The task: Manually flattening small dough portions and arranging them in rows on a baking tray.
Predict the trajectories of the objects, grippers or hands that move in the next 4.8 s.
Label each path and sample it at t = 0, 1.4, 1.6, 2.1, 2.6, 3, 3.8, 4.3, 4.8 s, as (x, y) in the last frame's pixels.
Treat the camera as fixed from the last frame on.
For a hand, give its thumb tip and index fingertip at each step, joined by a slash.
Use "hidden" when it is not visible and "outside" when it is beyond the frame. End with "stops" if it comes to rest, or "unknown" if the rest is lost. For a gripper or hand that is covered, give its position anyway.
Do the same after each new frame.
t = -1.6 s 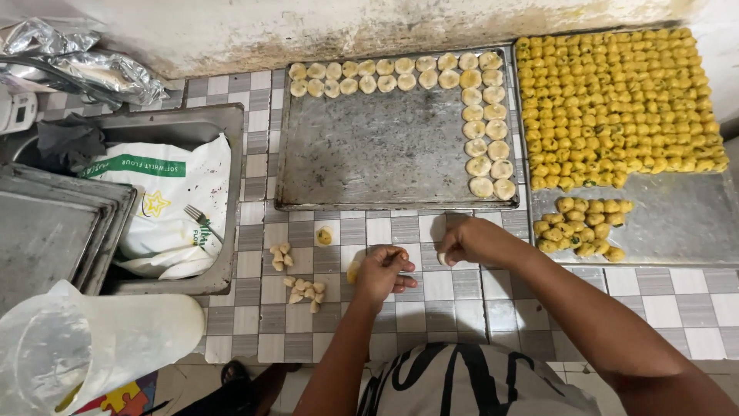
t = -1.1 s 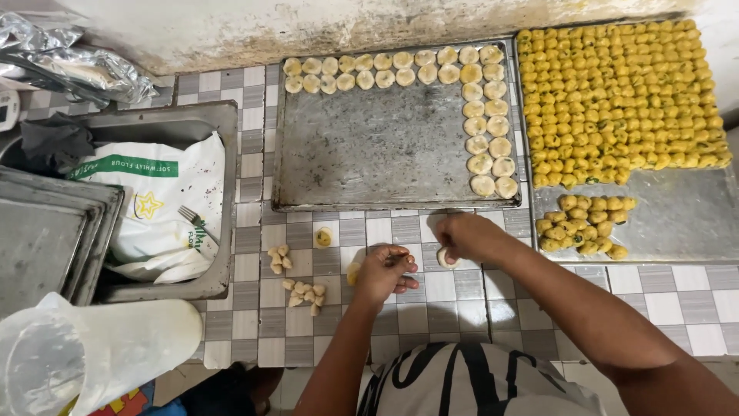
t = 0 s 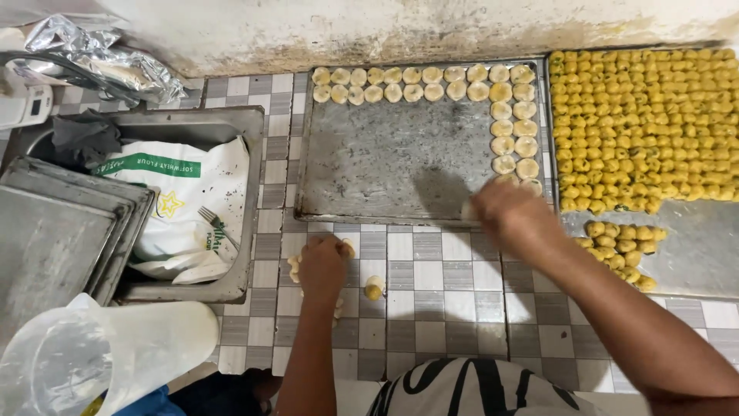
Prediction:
filled dough round: (469, 211) (458, 179) stops
filled dough round: (346, 248) (444, 281) (457, 297) (456, 288) (459, 270) (463, 251) (453, 259) stops
left hand: (344, 249)/(338, 247) (442, 294)/(429, 283) (440, 309)/(445, 294) (452, 299)/(445, 276) (450, 276)/(445, 259) (452, 282)/(448, 242) (432, 248)/(451, 262) (425, 246)/(432, 262) (416, 248)/(420, 262)
right hand: (469, 225)/(466, 222) (434, 289)/(438, 264) (454, 299)/(450, 278) (465, 297)/(470, 262) (471, 276)/(456, 270) (477, 254)/(463, 240) (461, 270)/(456, 256) (455, 265)/(468, 260) (458, 268)/(459, 262)

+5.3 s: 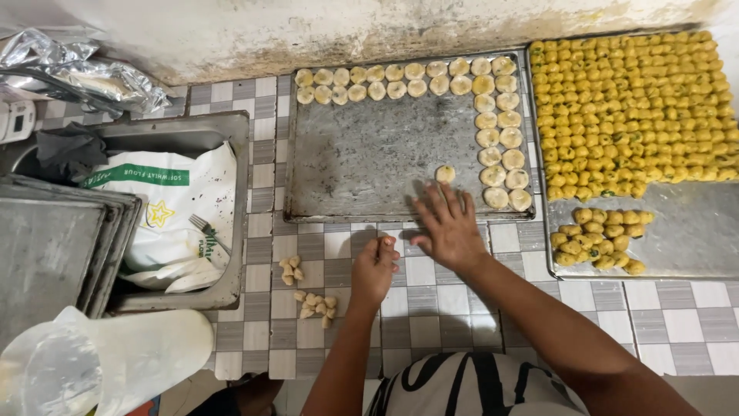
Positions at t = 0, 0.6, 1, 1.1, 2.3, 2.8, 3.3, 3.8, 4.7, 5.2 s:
filled dough round: (445, 254) (445, 253) (444, 258) (440, 257) (405, 173) stops
filled dough round: (367, 288) (367, 288) (367, 288) (367, 288) (367, 288) (367, 305) (346, 311) (370, 310) (394, 324) (391, 328)
left hand: (387, 237)/(395, 244) (382, 235)/(385, 235) (365, 235)/(361, 229) (358, 234)/(350, 225) (316, 266)/(294, 254) (345, 330)/(319, 302) (339, 317)/(340, 305) (364, 331)/(362, 319) (397, 333)/(383, 321) (388, 334)/(385, 316)
right hand: (404, 241)/(409, 196) (446, 256)/(447, 235) (446, 267)/(446, 254) (444, 263)/(442, 255) (372, 278)/(374, 258) (371, 314)/(368, 306) (343, 331)/(331, 307) (372, 317)/(369, 302) (405, 331)/(392, 316) (403, 333)/(377, 313)

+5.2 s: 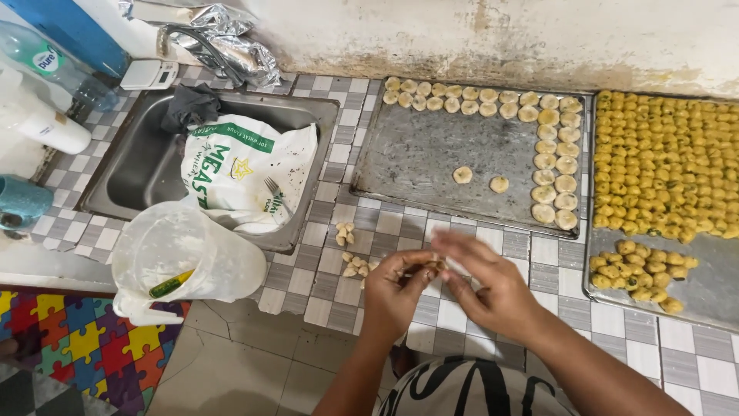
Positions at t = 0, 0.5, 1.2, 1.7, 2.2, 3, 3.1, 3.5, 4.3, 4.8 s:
filled dough round: (436, 266) (439, 252) (442, 237) (479, 244) (480, 249) (483, 257) (483, 258) (478, 258) (486, 154) (486, 154)
left hand: (431, 274)/(433, 257) (446, 274)/(418, 222) (437, 233)/(436, 231) (434, 226)/(442, 238) (417, 212)/(426, 222) (396, 208)/(405, 213) (397, 209)/(407, 214) (376, 217)/(379, 214) (314, 274)/(309, 268) (319, 251)/(308, 243)
right hand: (447, 269)/(431, 243) (441, 264)/(431, 229) (453, 240)/(449, 239) (487, 251)/(481, 251) (480, 257)/(478, 234) (483, 256)/(486, 235) (484, 257)/(487, 237) (479, 263)/(483, 253) (423, 223)/(423, 216) (346, 243)/(341, 243)

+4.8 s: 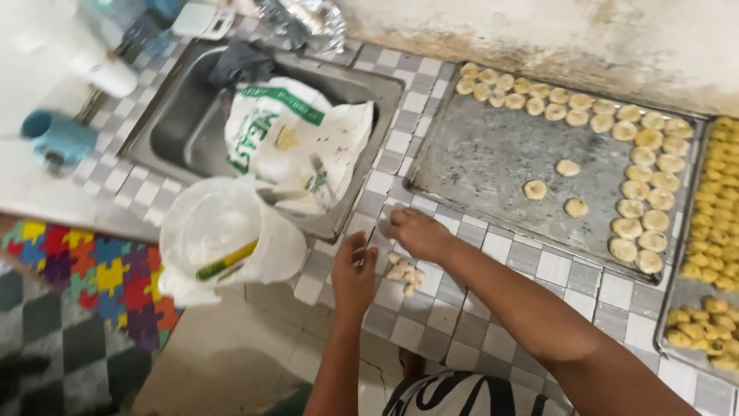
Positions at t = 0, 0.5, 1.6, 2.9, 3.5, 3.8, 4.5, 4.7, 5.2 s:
small pale dough piece: hidden (463, 250) (584, 279) (575, 284) stops
small pale dough piece: hidden hidden (499, 273) hidden hidden hidden (540, 274) stops
small pale dough piece: hidden hidden (494, 256) (499, 247) (509, 264) stops
small pale dough piece: hidden hidden (485, 255) (489, 243) (482, 240) (475, 234) (462, 243) (464, 245) (470, 247)
small pale dough piece: hidden hidden hidden hidden hidden hidden hidden (441, 245) (492, 280)
left hand: (374, 248)/(362, 236) (458, 247)/(461, 238) (498, 269)/(503, 253) (493, 252)/(499, 238) (483, 243)/(488, 239) (476, 237)/(481, 232) (470, 249)/(469, 233) (457, 243)/(457, 231) (480, 290)/(504, 237)
right hand: (397, 240)/(391, 238) (466, 253)/(462, 231) (587, 290)/(585, 278) (524, 226)/(556, 206) (509, 268)/(513, 263) (510, 266)/(510, 261) (485, 206)/(505, 184) (448, 210)/(465, 183) (507, 258)/(495, 251)

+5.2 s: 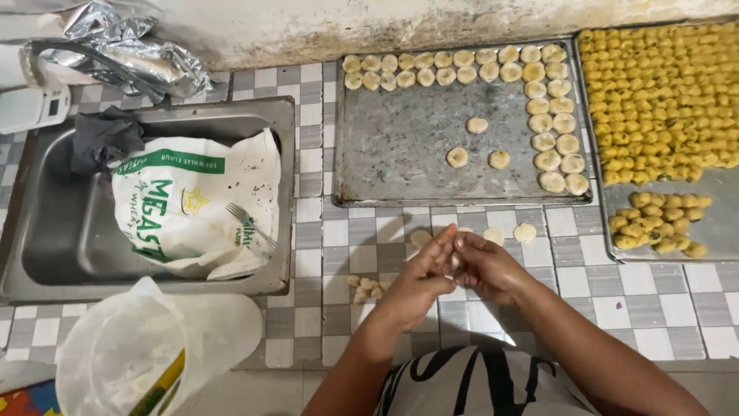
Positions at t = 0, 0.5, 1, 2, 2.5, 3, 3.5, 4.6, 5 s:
small pale dough piece: (454, 261) (535, 270) stops
small pale dough piece: hidden hidden hidden hidden hidden (376, 282) (399, 296) (455, 287) (467, 272)
left hand: (445, 287)/(446, 225) (387, 297)/(360, 268) (358, 325)/(334, 304) (360, 296)/(359, 277) (357, 286)/(354, 266) (375, 276)/(374, 276) (417, 295)/(413, 280) (447, 286)/(438, 281) (423, 284)/(418, 280)
right hand: (458, 239)/(445, 235) (560, 249)/(546, 246) (501, 253)/(503, 210) (389, 248)/(386, 245) (347, 235)/(350, 204) (385, 303)/(386, 272) (485, 278)/(479, 270) (468, 290)/(461, 282) (480, 274)/(475, 271)

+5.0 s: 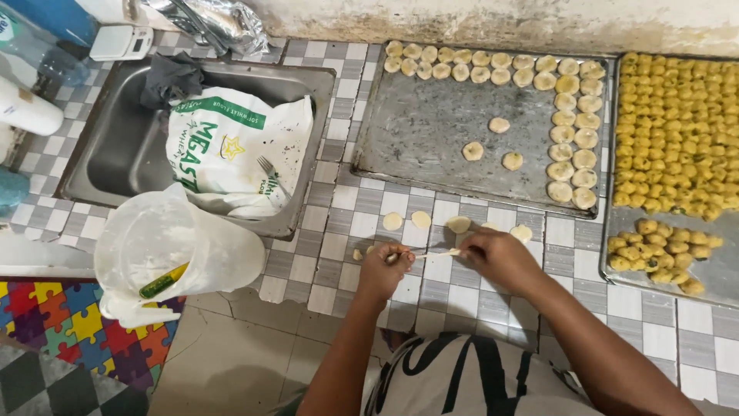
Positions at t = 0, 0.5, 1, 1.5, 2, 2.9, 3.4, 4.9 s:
small pale dough piece: (393, 257) (395, 233) (412, 239) (412, 243) (411, 248) (411, 248) hidden hidden
small pale dough piece: hidden hidden hidden (375, 244) (359, 234) (365, 226) (368, 222) hidden
left hand: (411, 256)/(409, 253) (398, 239)/(397, 230) (416, 250)/(410, 241) (382, 247)/(384, 238) (361, 239)/(366, 222) (356, 245)/(350, 227) (377, 271)/(365, 260) (360, 274)/(358, 267)
right hand: (465, 258)/(462, 255) (448, 267)/(451, 262) (418, 230)/(421, 202) (404, 210)/(407, 176) (379, 215)/(385, 178) (338, 196)/(344, 161) (374, 257)/(375, 252) (327, 231)/(327, 196)

